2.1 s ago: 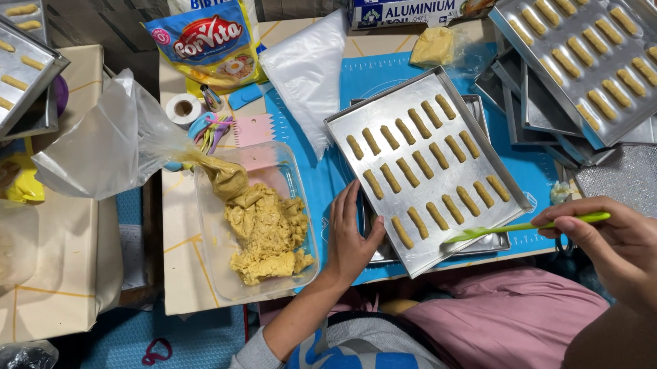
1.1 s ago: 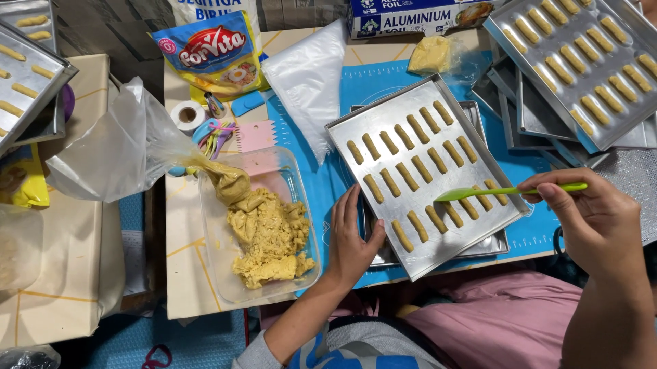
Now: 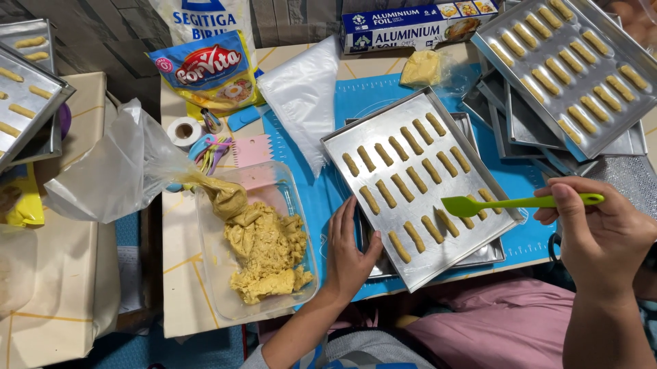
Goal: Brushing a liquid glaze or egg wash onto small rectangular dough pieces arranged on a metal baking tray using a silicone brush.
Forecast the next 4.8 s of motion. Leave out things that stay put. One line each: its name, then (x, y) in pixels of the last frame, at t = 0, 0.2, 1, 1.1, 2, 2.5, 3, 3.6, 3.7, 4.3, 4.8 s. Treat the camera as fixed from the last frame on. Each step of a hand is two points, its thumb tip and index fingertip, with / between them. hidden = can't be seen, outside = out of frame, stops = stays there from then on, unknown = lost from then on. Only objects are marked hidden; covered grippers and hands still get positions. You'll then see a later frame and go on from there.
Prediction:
green silicone spatula: (521, 203) (502, 212) (525, 223) (539, 218) (534, 179) (545, 213) (521, 181) (524, 201) (525, 199) (544, 178) (576, 199)
right hand: (555, 189)/(556, 182) (532, 199)/(537, 190) (561, 221)/(552, 208) (582, 213)/(573, 201) (570, 169)/(569, 164) (578, 205)/(575, 201) (550, 173)/(550, 170) (556, 182)/(560, 176) (556, 182)/(561, 176) (582, 170)/(580, 167) (622, 184)/(617, 181)

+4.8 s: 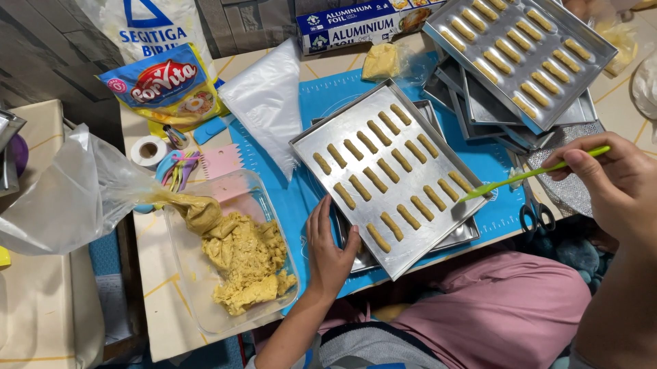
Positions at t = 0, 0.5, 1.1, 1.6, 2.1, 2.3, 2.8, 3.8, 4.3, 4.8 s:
green silicone spatula: (531, 173) (527, 164) (523, 145) (509, 153) (541, 174) (534, 171) (600, 163) (566, 137) (564, 137) (558, 220)
metal tray with oval molds holding dough: (519, 54) (519, 54) (519, 54) (519, 54) (519, 54) (519, 54) (519, 54) (520, 43) (528, 48) (496, 94)
right hand: (569, 154)/(564, 152) (561, 144)/(561, 142) (558, 129)/(557, 131) (541, 137)/(539, 139) (578, 152)/(575, 155) (565, 155)/(561, 155) outside/(656, 129) (510, 107)/(523, 97) (511, 106)/(523, 104) (485, 186)/(495, 191)

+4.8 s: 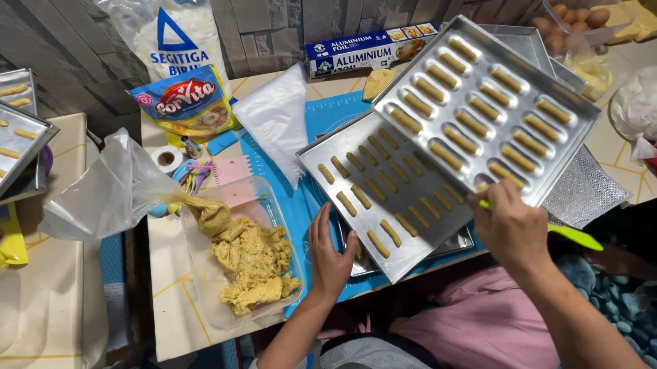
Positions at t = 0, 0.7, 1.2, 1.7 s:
green silicone spatula: (547, 225) (455, 263) (465, 266) (572, 208)
metal tray with oval molds holding dough: (486, 111) (385, 177) (388, 174) (387, 186)
left hand: (354, 233)/(328, 207) (339, 235)/(312, 212) stops
right hand: (479, 195)/(488, 199) (406, 260)/(402, 254) (403, 261)/(410, 248) (612, 218)/(568, 220)

